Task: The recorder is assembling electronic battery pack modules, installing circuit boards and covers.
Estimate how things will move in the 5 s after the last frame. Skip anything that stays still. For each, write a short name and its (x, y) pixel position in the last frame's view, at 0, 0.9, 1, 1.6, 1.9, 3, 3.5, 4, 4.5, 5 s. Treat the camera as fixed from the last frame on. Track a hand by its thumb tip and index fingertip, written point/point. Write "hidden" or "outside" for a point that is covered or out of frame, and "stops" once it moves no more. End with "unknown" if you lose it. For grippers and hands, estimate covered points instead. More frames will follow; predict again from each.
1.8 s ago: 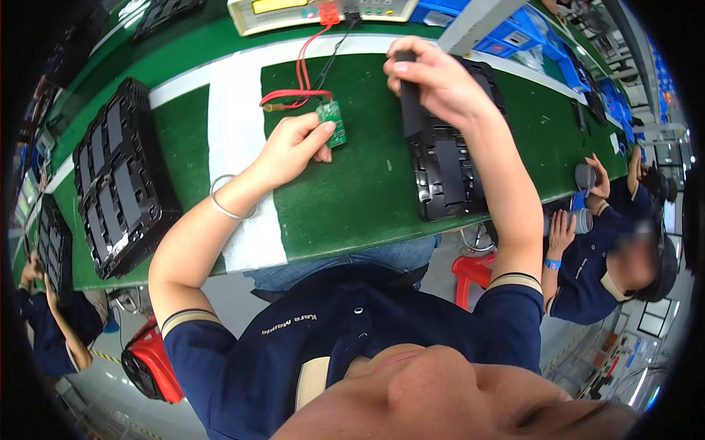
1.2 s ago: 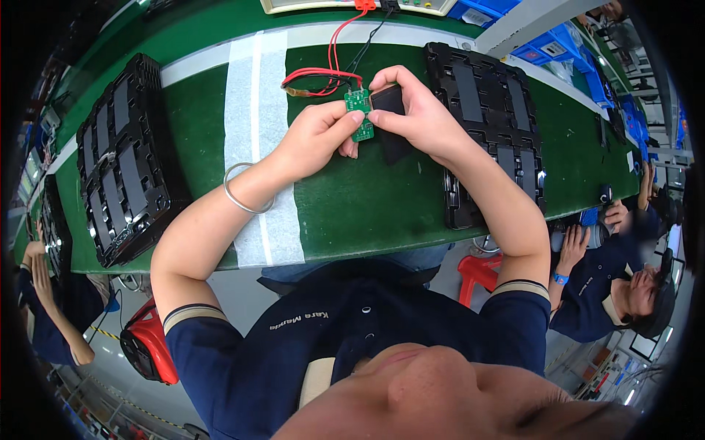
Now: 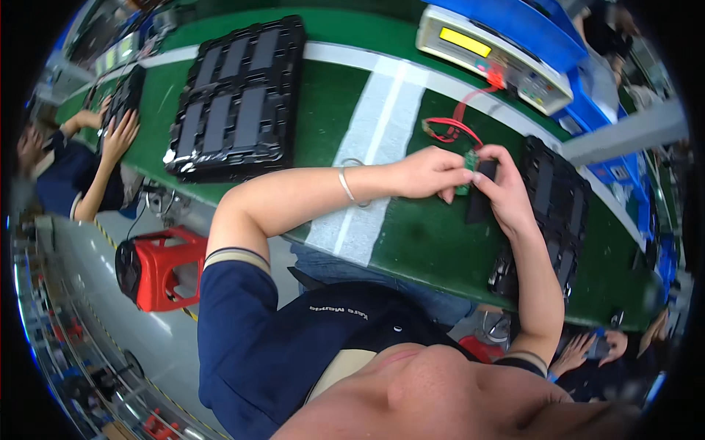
green circuit board with red test leads: (467, 174) (456, 170) (456, 172) (433, 202) (409, 230) hidden hidden hidden hidden (491, 207)
stack of black battery trays: (233, 99) (233, 99) (233, 99) (233, 99) (233, 99) (235, 98) (255, 88) (326, 110) (349, 114) (330, 123)
black battery tray with white label: hidden hidden hidden hidden hidden (230, 175) (203, 150) (221, 144) (209, 181) (166, 168)
flat black battery pack: (481, 192) (576, 190) (572, 197) (562, 198) stops
left hand: (470, 175)/(457, 188) (457, 171)/(444, 183) (458, 173)/(443, 184) (421, 207)/(415, 213) (378, 246)/(385, 239) (172, 135)/(182, 120) (194, 142)/(180, 132) (187, 184)/(165, 173) (178, 238)/(171, 220) (137, 240)/(132, 215)
right hand: (473, 176)/(480, 155) (577, 165)/(580, 157) (569, 167)/(573, 160) (553, 172)/(560, 163) (561, 159)/(572, 152) (266, 90)/(269, 110) (307, 81)/(304, 86) (402, 131)/(392, 131) (430, 141)/(420, 140) (400, 153)/(389, 157)

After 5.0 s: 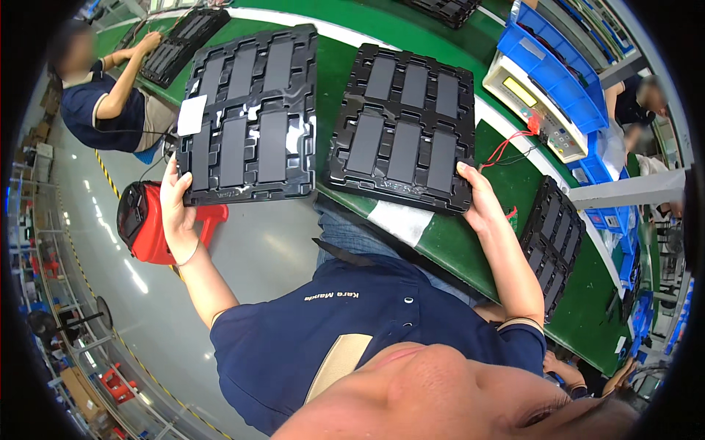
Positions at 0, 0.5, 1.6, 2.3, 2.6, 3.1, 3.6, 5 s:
stack of black battery trays: (405, 123) (385, 195) (385, 201) (384, 202) (382, 203) (393, 215) hidden (567, 268)
black battery tray with white label: (249, 112) (400, 111) (406, 120) (407, 121) (402, 121) (406, 132) (381, 170) (595, 279)
left hand: (189, 174)/(186, 148) (324, 129)/(320, 96) (386, 75)/(398, 70) (388, 74)/(400, 66) (355, 72)/(359, 49) (338, 157)/(330, 126) (302, 217)/(315, 200) (607, 223)/(598, 229)
right hand: (459, 164)/(447, 165) (474, 151)/(447, 148) (452, 166)/(453, 157) (452, 167)/(454, 159) (449, 168)/(450, 158) (452, 178)/(449, 157) (432, 236)/(435, 190) (577, 320)/(581, 319)

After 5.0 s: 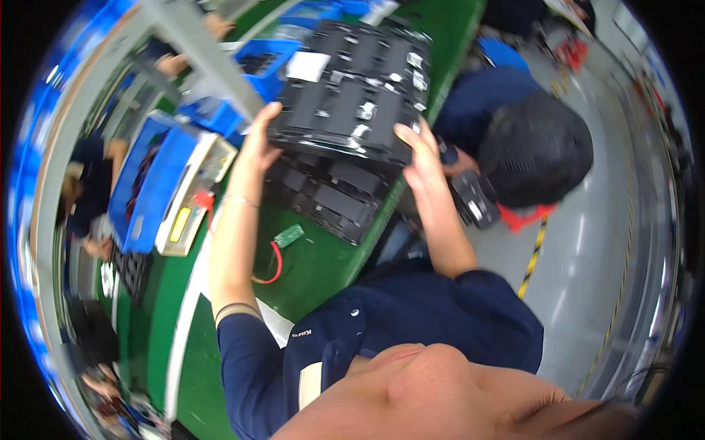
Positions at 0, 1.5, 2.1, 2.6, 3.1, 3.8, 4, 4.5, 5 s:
stack of black battery trays: (336, 151) (334, 179) (324, 118) (349, 80) (339, 7) (312, 12) (311, 16) (311, 13) hidden
black battery tray with white label: (355, 86) (338, 114) (344, 62) (362, 37) outside outside outside outside hidden
left hand: (275, 105)/(290, 107) (269, 130)/(288, 126) (263, 88)/(290, 74) (317, 53)/(313, 54) (304, 178)/(309, 167) (197, 291)/(198, 277) (197, 303)/(196, 286) (244, 347)/(236, 326) (303, 332)/(299, 323)
right hand: (396, 128)/(401, 108) (399, 149)/(397, 129) (378, 100)/(392, 78) (397, 68)/(402, 55) outside outside (333, 2)/(329, 6) (336, 9)/(349, 15) (348, 76)/(345, 68)

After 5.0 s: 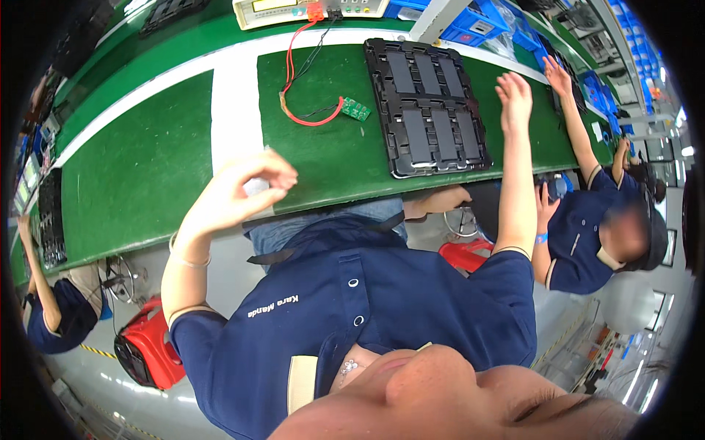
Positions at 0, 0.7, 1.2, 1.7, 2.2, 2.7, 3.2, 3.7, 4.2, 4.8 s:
green circuit board with red test leads: (355, 109) (355, 109) (369, 85) (366, 117) (316, 109) (304, 101) (306, 101) (308, 102) (313, 104) (320, 111)
flat black battery pack: (452, 78) (452, 78) (452, 78) (458, 76) (376, 72) (334, 103) (336, 104) (336, 107) (342, 108) (460, 76)
left hand: (284, 192)/(290, 179) (338, 146)/(337, 122) (352, 89)/(348, 79) (356, 99)/(361, 84) (317, 101)/(329, 89) (312, 93)/(311, 118) (315, 97)/(317, 117) (315, 100)/(316, 117) (312, 99)/(313, 118) (318, 108)/(311, 130)
right hand: (509, 78)/(511, 73) (487, 115)/(485, 108) (437, 45)/(436, 47) (454, 61)/(457, 52) (363, 61)/(360, 33) (322, 106)/(319, 84) (323, 106)/(322, 87) (320, 107)/(324, 91) (325, 107)/(326, 90) (455, 59)/(457, 50)

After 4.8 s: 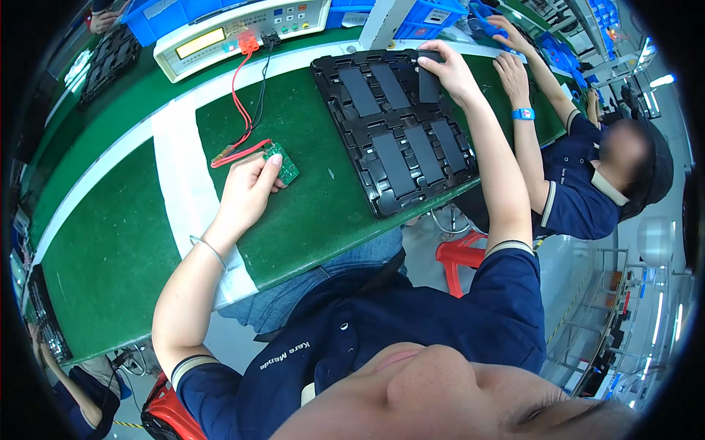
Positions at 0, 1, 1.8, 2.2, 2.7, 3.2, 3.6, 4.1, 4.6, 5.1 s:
flat black battery pack: (389, 86) (379, 88) (305, 153) (304, 159) (308, 161) (406, 81) (393, 88) (387, 88) stops
flat black battery pack: (359, 92) (359, 92) (359, 92) (359, 92) (359, 92) (359, 92) (359, 92) (367, 90) (311, 146) (303, 153)
right hand: (419, 61)/(419, 51) (360, 70)/(353, 51) (291, 156)/(282, 132) (287, 162)/(280, 139) (292, 161)/(285, 137) (397, 61)/(396, 52) (387, 69)/(383, 56) (350, 61)/(357, 58) (291, 143)/(283, 125) (288, 156)/(284, 135)

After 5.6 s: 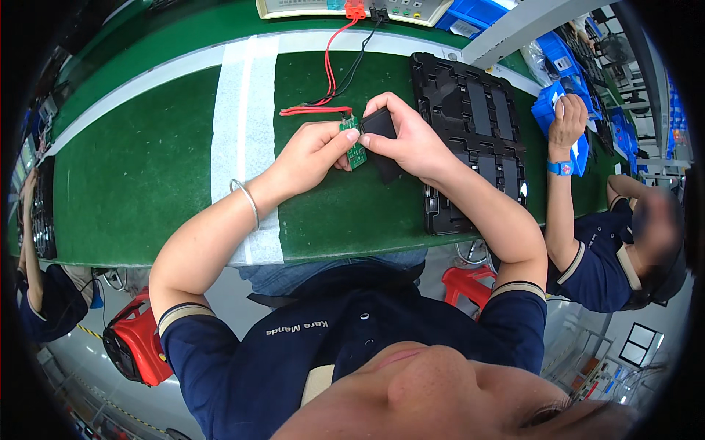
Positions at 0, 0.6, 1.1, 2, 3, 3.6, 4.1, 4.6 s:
flat black battery pack: (382, 145) (459, 91) (450, 104) stops
flat black battery pack: (458, 185) (458, 185) (458, 185) (434, 175) (381, 137) (377, 137) (470, 173) (454, 181)
left hand: (356, 133)/(352, 154) (352, 136)/(340, 159) (353, 137)/(340, 160) (356, 137)/(342, 161) (354, 124)/(351, 147) (347, 122)/(348, 142) (352, 135)/(337, 156) (351, 136)/(334, 159)
right hand: (362, 141)/(367, 119) (451, 73)/(464, 58) (448, 83)/(454, 66) (426, 175)/(420, 142) (361, 130)/(366, 103) (356, 129)/(361, 102) (472, 155)/(479, 137) (492, 148)/(493, 144)

